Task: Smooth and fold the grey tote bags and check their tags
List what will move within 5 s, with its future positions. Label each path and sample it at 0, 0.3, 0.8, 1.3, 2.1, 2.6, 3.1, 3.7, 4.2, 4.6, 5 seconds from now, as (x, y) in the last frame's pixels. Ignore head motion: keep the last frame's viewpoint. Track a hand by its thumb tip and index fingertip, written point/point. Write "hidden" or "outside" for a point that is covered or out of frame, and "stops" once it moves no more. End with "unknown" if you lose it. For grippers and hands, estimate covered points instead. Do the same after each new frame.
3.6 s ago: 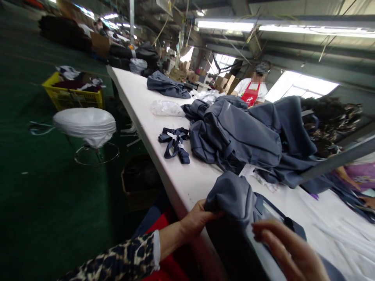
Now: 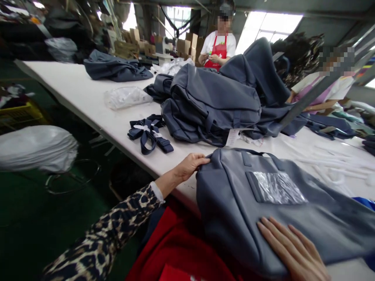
grey tote bag with clear pocket: (272, 207) (258, 184) (264, 184) (261, 184) (264, 182) (271, 181) (271, 182) (269, 185) (264, 185) (262, 191) (250, 188)
left hand: (212, 163)/(206, 167) (207, 174)/(203, 175) (251, 206)/(260, 194) (249, 206)/(252, 199) (269, 206)/(260, 203) (274, 204)/(266, 203) (279, 205)/(268, 202) (248, 196)/(243, 193) (227, 200)/(226, 195) (208, 199)/(212, 194) (213, 220)/(204, 205)

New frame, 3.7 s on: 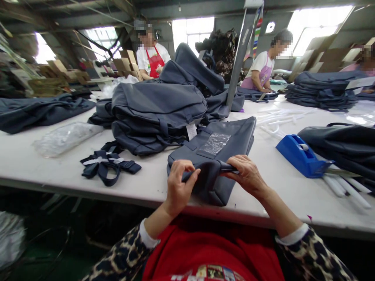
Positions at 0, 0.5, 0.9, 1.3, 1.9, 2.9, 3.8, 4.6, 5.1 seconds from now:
grey tote bag with clear pocket: (214, 156) (211, 158) (204, 163) (201, 166) (209, 162) (199, 160) (202, 158) (209, 153) (216, 154)
left hand: (201, 173)/(198, 173) (193, 185)/(192, 181) (177, 193)/(179, 187) (188, 208)/(179, 200) (196, 195)/(194, 192) (179, 181)/(167, 172) (189, 178)/(184, 168) (198, 173)/(193, 167) (193, 176)/(191, 169)
right hand: (220, 172)/(228, 172) (201, 170)/(214, 173) (175, 191)/(164, 187) (181, 184)/(177, 188) (165, 173)/(170, 168) (162, 149)/(173, 150) (164, 147)/(173, 148) (186, 152)/(181, 154) (199, 181)/(198, 159)

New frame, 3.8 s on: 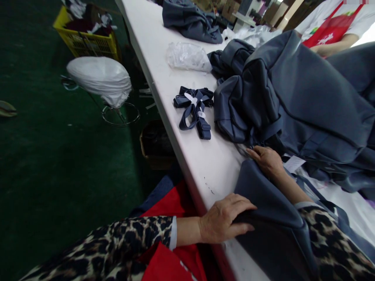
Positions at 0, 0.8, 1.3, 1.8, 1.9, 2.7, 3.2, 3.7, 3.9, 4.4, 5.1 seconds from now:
grey tote bag with clear pocket: (296, 230) (325, 252) (333, 265) outside outside outside outside (306, 247) (289, 245) (278, 238) outside
left hand: (257, 229)/(258, 208) (262, 226)/(263, 211) (250, 215)/(256, 208) (246, 200)/(255, 192) (250, 206)/(271, 206) outside (255, 183)/(256, 179) (287, 247)/(326, 243) (242, 209)/(263, 220) (241, 248)/outside outside
right hand: (249, 148)/(252, 155) (285, 199)/(265, 181) (255, 235)/(282, 216) (236, 230)/(264, 216) (236, 230)/(266, 217) outside outside outside outside outside outside

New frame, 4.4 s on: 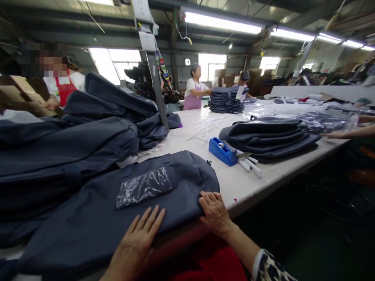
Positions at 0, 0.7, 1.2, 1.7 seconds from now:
grey tote bag with clear pocket: (135, 207) (123, 221) (115, 225) (113, 238)
left hand: (143, 239)/(163, 213) (136, 229)/(156, 207) (125, 236)/(143, 213) (97, 266)/(122, 236)
right hand: (200, 213)/(198, 204) (219, 190)/(220, 172) (219, 184)/(221, 179) (227, 198)/(218, 195)

